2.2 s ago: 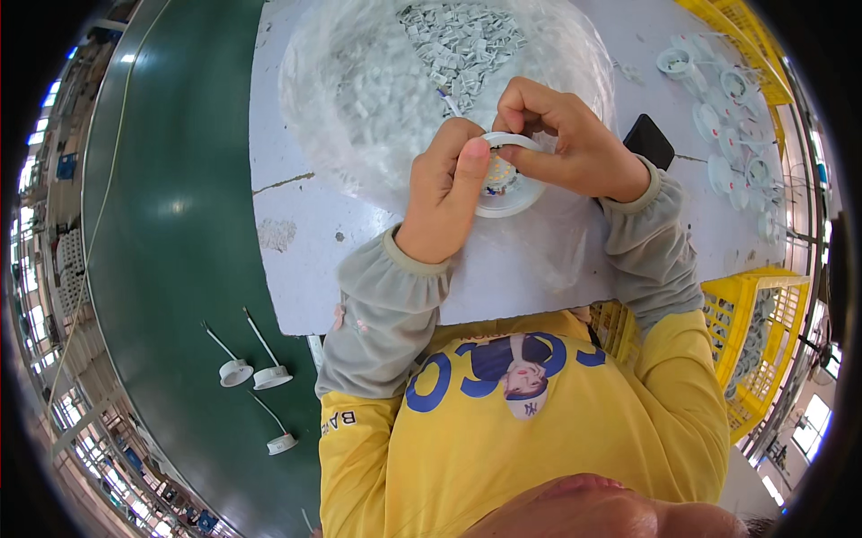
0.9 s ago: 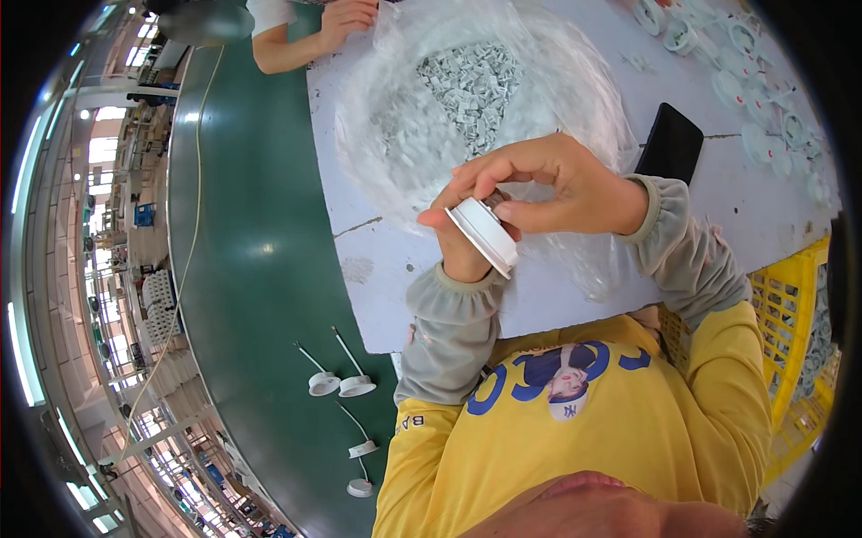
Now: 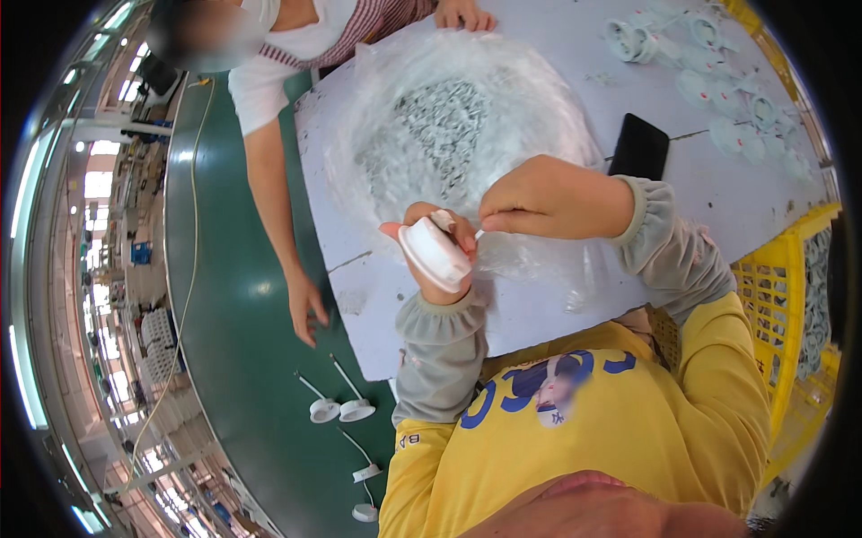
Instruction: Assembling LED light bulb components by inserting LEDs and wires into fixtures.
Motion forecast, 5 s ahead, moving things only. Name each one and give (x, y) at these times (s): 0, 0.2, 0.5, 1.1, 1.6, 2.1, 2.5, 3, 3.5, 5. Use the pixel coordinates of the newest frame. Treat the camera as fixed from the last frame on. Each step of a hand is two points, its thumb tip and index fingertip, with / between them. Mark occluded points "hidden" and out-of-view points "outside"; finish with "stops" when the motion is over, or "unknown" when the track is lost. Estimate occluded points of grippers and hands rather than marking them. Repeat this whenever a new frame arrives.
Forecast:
round white LED fixture with wire: (435, 254) (614, 133) (831, 254) hidden hidden hidden hidden hidden hidden hidden
round white LED fixture with wire: (323, 410) (323, 410) (323, 410) (323, 410) (323, 410) (320, 391) (326, 379) (325, 267) (481, 205) (488, 216)
small white plastic clip: hidden hidden hidden hidden hidden hidden hidden (489, 164) (527, 181) (517, 166)
left hand: (377, 234)/(441, 218) (436, 207)/(456, 190) (441, 197)/(471, 193) (461, 195)/(479, 191) (319, 309)/(324, 299) (323, 395)/(303, 388) (318, 377)/(308, 375) (303, 254)/(308, 228) (461, 193)/(468, 172) (480, 198)/(480, 197)
right hand: (502, 231)/(502, 217) (679, 132)/(669, 122) (829, 283)/(829, 279) (740, 129)/(735, 103) (453, 133)/(443, 127) (463, 133)/(458, 131) (454, 136)/(453, 134) (501, 172)/(491, 160) (533, 186)/(528, 169) (528, 174)/(525, 163)

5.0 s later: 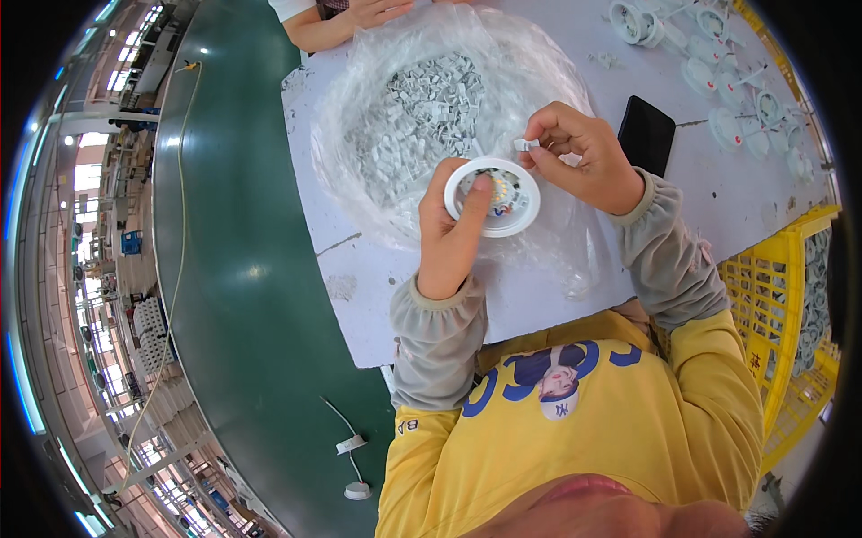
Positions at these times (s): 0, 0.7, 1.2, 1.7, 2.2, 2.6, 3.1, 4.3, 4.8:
round white LED fixture with wire: (493, 196) (523, 204) (524, 205) (525, 203) (531, 200) (525, 203) (522, 205) (522, 211) (512, 193)
small white plastic clip: (524, 144) (508, 162) (514, 164) (511, 161) hidden hidden hidden hidden hidden
left hand: (484, 177)/(484, 176) (525, 191)/(512, 173) (527, 191)/(513, 176) (528, 192)/(518, 180) (515, 187)/(515, 181) (491, 170)/(511, 188) (491, 172)/(507, 190) (489, 177)/(505, 192) (487, 198)/(491, 175)
right hand: (537, 153)/(534, 141) (532, 172)/(530, 162) (536, 175)/(525, 161) (539, 187)/(515, 156) (535, 182)/(528, 153) (528, 187)/(522, 160) (522, 189)/(519, 165) (526, 196)/(518, 169) (521, 197)/(519, 158)

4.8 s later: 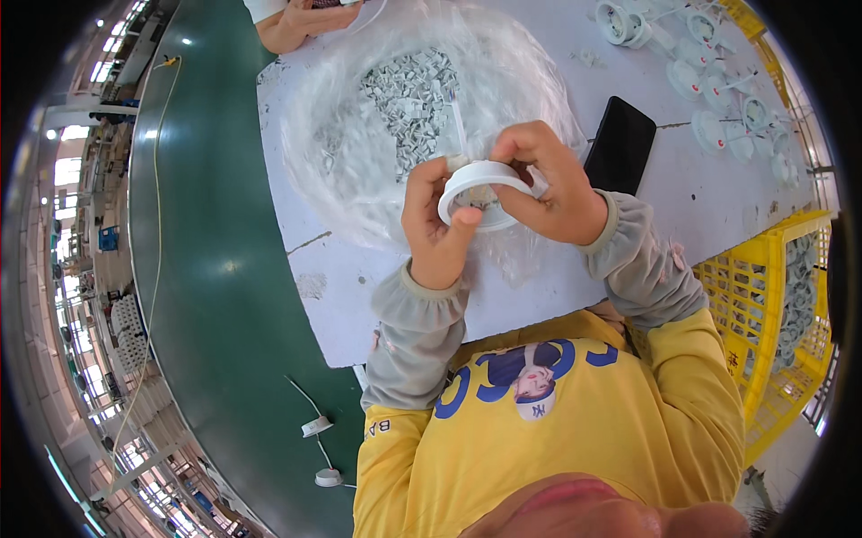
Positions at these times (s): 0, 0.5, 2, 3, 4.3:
round white LED fixture with wire: (485, 194) (436, 232) (440, 228) (448, 227) (739, 200)
left hand: (458, 199)/(464, 175) (383, 216)/(439, 185) (446, 185)/(448, 183) (404, 204)/(461, 184) (460, 180)/(474, 175)
right hand: (494, 197)/(493, 158) (502, 223)/(481, 186) (479, 250)/(470, 210) (488, 222)/(483, 198) (791, 258)/(797, 247)

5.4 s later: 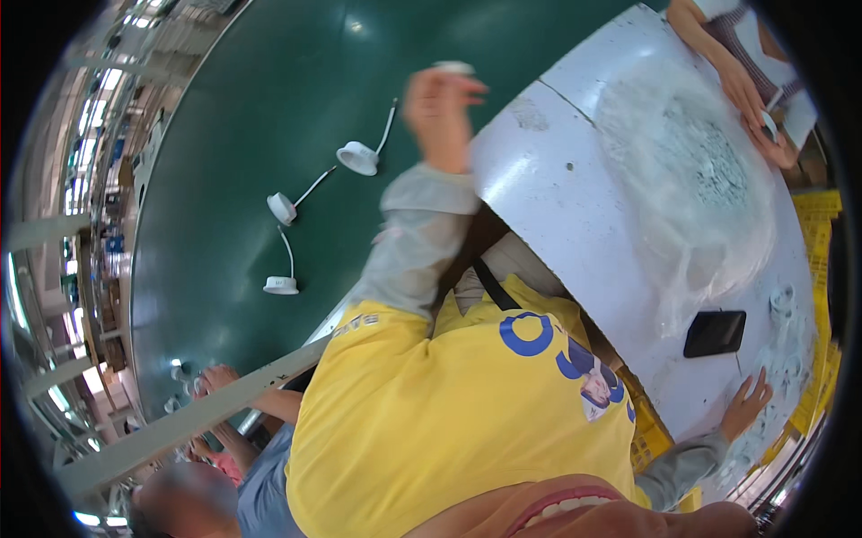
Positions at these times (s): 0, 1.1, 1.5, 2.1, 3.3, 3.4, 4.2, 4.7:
round white LED fixture with wire: (357, 159) (585, 101) (718, 180) (702, 198) (719, 214) (720, 214) (720, 187) (730, 211)
left hand: (452, 81)/(454, 77) (542, 71)/(550, 72) (667, 128)/(689, 150) (677, 166)/(680, 169) (679, 184)/(691, 183) (680, 185)/(690, 182) (681, 189)/(684, 138) (681, 172)/(698, 171)
right hand: (754, 377)/(765, 367) (694, 181)/(694, 178) (714, 196)/(718, 200) (689, 181)/(692, 180) (738, 281)/(736, 267) (747, 285)/(745, 271) (729, 211)/(738, 193) (700, 226)/(716, 200)

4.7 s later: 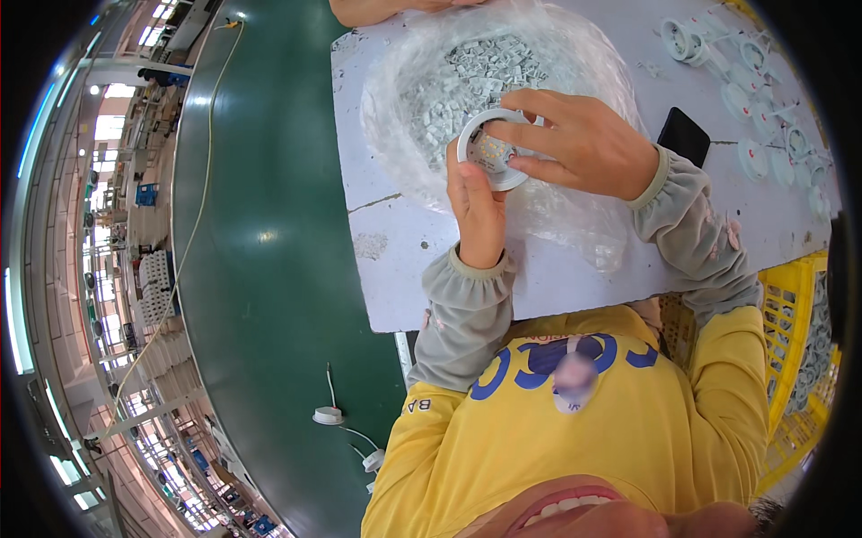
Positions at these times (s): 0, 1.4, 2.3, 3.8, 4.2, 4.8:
round white LED fixture with wire: (496, 149) (508, 149) (558, 220) (556, 195) (556, 202) (558, 202)
small white plastic clip: hidden hidden hidden (568, 129) (586, 115) (588, 125)
left hand: (456, 162)/(476, 122) (459, 145)/(496, 128) (513, 204)/(549, 188) (537, 162)/(555, 173) (556, 182)/(558, 182) (561, 192)/(561, 184)
right hand: (527, 161)/(502, 131) (537, 178)/(517, 133) (517, 98)/(514, 89) (582, 127)/(557, 127) (600, 110)/(577, 110) (607, 112)/(590, 116)

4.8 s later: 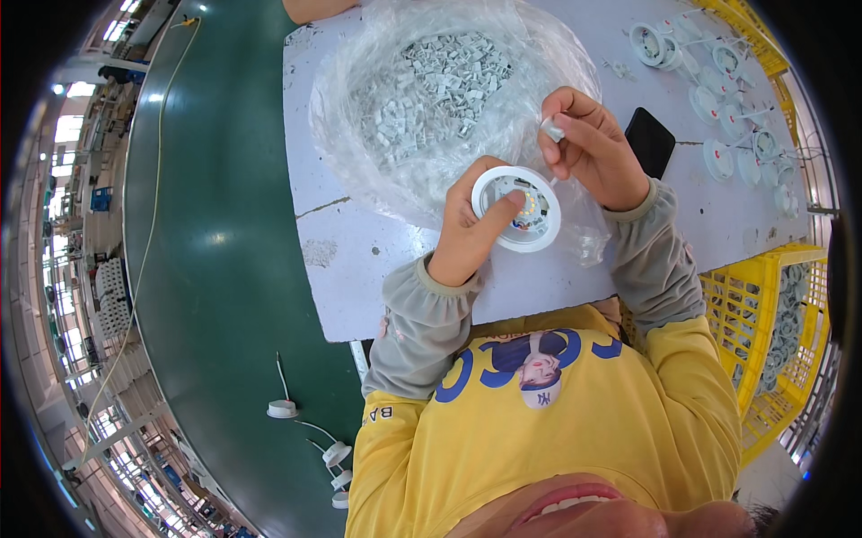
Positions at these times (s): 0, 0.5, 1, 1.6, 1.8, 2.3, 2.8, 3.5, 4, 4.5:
round white LED fixture with wire: (517, 208) (530, 202) (540, 203) (539, 203) (540, 205) (538, 195) (539, 197) (528, 201) (484, 193) (494, 232)
small white plastic clip: (552, 129) (527, 158) (533, 160) (531, 160) (533, 161) (524, 157) hidden hidden hidden hidden
left hand: (520, 198)/(520, 189) (533, 189)/(530, 186) (539, 188)/(527, 174) (536, 192)/(529, 167) (536, 192)/(527, 171) (530, 188)/(524, 169) (508, 174)/(518, 170) (496, 174)/(510, 183) (430, 172)/(478, 163) (474, 196)/(505, 173)
right hand: (574, 116)/(555, 119) (543, 162)/(536, 153) (554, 168)/(552, 141) (553, 169)/(552, 148) (556, 169)/(549, 149) (545, 182)/(544, 153) (542, 179)/(536, 154) (531, 186)/(525, 159) (532, 178)/(510, 148) (531, 218)/(507, 196)

